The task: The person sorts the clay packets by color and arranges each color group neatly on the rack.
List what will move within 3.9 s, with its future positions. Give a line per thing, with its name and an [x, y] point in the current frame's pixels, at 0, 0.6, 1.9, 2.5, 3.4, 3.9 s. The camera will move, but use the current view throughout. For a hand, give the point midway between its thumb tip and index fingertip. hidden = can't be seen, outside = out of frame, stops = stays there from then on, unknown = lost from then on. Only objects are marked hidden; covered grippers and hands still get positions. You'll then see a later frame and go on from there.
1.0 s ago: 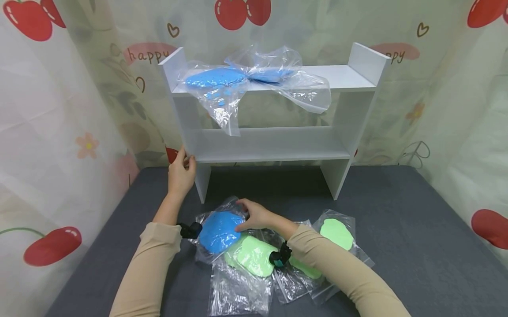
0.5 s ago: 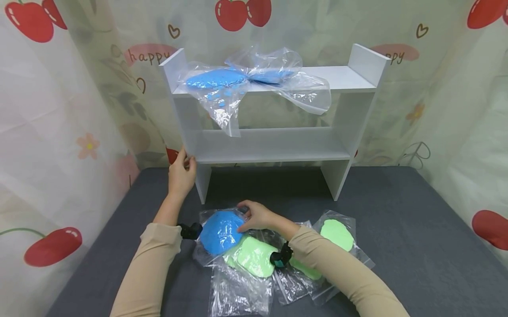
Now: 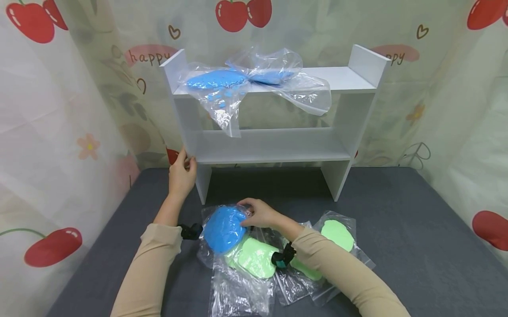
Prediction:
blue clay packet: [225, 229] [233, 223] [246, 220] [253, 217] [261, 213] [270, 211]
right hand: [239, 213] [246, 207] [258, 202] [265, 199] [275, 196] [285, 194]

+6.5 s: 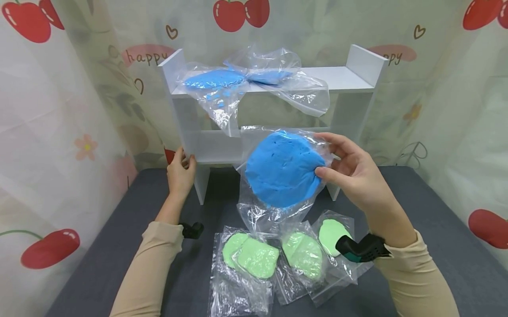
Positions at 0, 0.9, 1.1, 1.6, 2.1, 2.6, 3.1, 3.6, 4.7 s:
blue clay packet: [284, 169] [291, 125] [294, 113] [304, 84] [320, 61] [338, 43] [342, 43] [337, 50] [333, 70]
right hand: [312, 154] [328, 110] [330, 100] [341, 75] [356, 57] [371, 48] [373, 50] [363, 54] [349, 74]

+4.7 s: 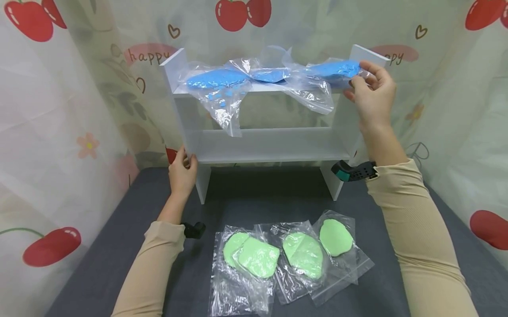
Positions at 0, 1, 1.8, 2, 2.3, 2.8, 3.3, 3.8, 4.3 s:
right hand: [351, 74] [352, 81] [356, 87] [353, 100] [341, 122] [317, 166] [313, 194] [320, 203] [321, 217]

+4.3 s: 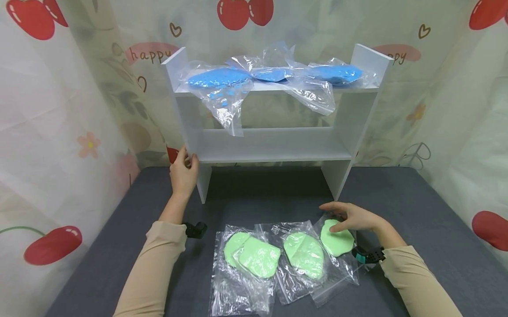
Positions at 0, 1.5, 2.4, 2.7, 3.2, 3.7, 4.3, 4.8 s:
green clay packet: [337, 238] [338, 242] [337, 238] [334, 233] [326, 226] [320, 219] [315, 212] [310, 208]
right hand: [322, 216] [328, 231] [327, 218] [326, 213] [324, 207] [323, 202] [321, 195] [317, 192]

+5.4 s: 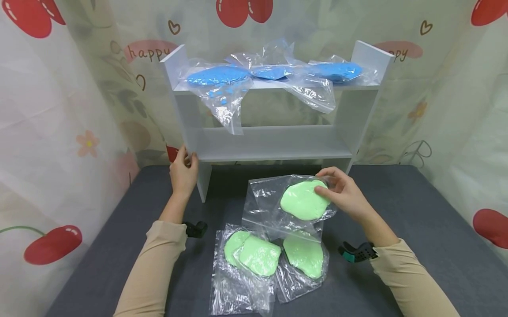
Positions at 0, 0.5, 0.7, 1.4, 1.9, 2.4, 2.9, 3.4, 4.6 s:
green clay packet: [306, 200] [302, 193] [301, 190] [295, 181] [289, 174] [283, 166] [273, 159] [266, 156] [249, 151]
right hand: [314, 183] [312, 177] [312, 174] [309, 166] [304, 161] [299, 155] [290, 148] [285, 149] [263, 152]

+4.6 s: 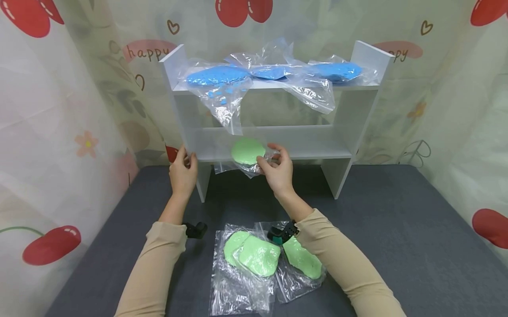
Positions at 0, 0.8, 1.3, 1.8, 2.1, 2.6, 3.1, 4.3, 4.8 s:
green clay packet: [248, 151] [234, 148] [224, 147] [219, 147] stops
right hand: [262, 152] [247, 151] [237, 153] [233, 155] [230, 155] [228, 155] [232, 156] [244, 190] [248, 211]

